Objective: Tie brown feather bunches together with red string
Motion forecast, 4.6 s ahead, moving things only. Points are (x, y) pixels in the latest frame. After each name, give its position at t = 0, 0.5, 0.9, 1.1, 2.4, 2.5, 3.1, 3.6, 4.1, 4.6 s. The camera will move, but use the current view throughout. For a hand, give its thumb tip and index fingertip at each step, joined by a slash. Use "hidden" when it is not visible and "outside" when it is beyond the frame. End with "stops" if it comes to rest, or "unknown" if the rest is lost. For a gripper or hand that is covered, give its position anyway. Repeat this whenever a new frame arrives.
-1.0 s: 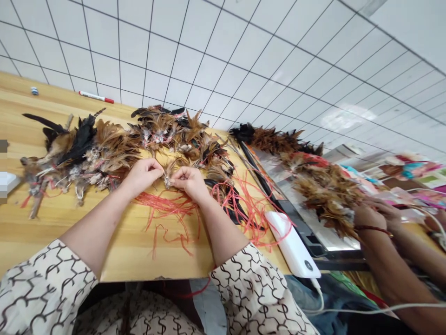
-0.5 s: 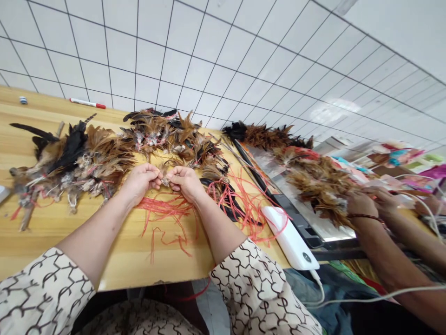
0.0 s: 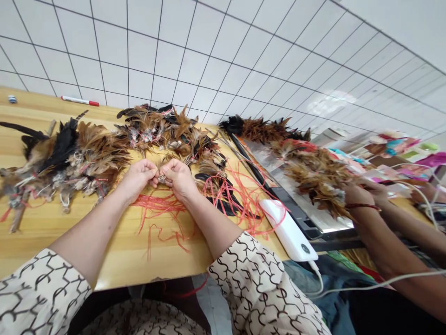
small brown feather bunch: (161, 175) (157, 171) (155, 174) (157, 174) (177, 163) (175, 163) (173, 163) (173, 159) (161, 165) (161, 166)
left hand: (161, 173)/(156, 171) (155, 169)/(149, 167) (155, 170)/(151, 168) (156, 171)/(152, 169) (124, 173)/(121, 174) (120, 176)/(120, 178) (150, 170)/(153, 172) (134, 173)/(134, 176) (150, 180)/(152, 183) (153, 176)/(152, 182)
right hand: (157, 163)/(167, 170) (159, 163)/(166, 167) (154, 173)/(158, 173) (157, 172)/(160, 175) (185, 158)/(186, 163) (181, 160)/(184, 167) (177, 170)/(180, 176) (176, 166)/(181, 173) (167, 174)/(168, 178) (193, 158)/(194, 159)

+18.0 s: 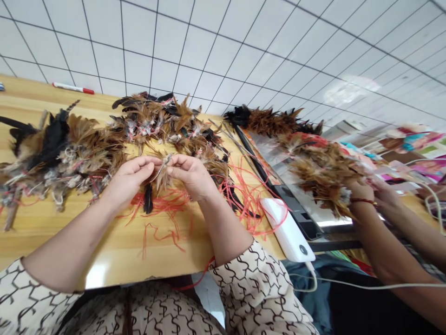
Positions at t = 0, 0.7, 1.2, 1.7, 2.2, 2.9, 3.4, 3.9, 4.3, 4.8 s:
small brown feather bunch: (161, 173) (159, 170) (158, 171) (157, 167) (157, 165) (157, 166) (154, 167) (155, 166) (156, 166) (158, 168)
left hand: (163, 166)/(162, 165) (163, 169)/(160, 169) (164, 176)/(160, 181) (166, 174)/(154, 170) (161, 171)/(153, 168) (159, 171)/(152, 168) (163, 170)/(150, 168) (155, 169)/(148, 166) (151, 168)/(149, 166) (147, 173)/(153, 175)
right hand: (161, 169)/(169, 168) (158, 167)/(163, 166) (157, 167)/(161, 166) (148, 172)/(156, 175) (152, 172)/(157, 174) (160, 171)/(161, 172) (148, 175)/(154, 176) (156, 173)/(162, 173) (154, 178)/(156, 176) (164, 172)/(164, 171)

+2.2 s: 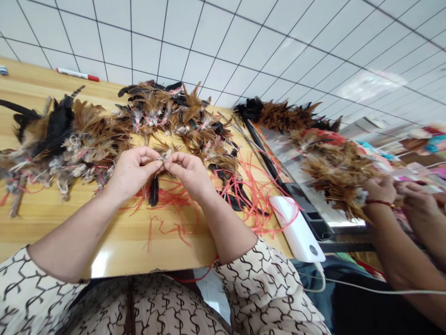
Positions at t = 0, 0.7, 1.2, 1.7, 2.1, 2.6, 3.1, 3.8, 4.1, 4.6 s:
left hand: (169, 163)/(161, 160) (167, 163)/(159, 159) (171, 162)/(158, 160) (162, 161)/(155, 157) (158, 159)/(157, 158) (154, 165)/(160, 167) (165, 161)/(161, 159) (167, 165)/(160, 168) (162, 159)/(158, 164) (164, 160)/(159, 162)
right hand: (160, 164)/(165, 166) (168, 164)/(168, 164) (155, 167)/(161, 168) (164, 165)/(170, 165) (162, 170)/(163, 168) (173, 164)/(172, 163) (173, 162)/(174, 162) (170, 164)/(171, 163) (165, 173)/(165, 172) (173, 161)/(175, 156)

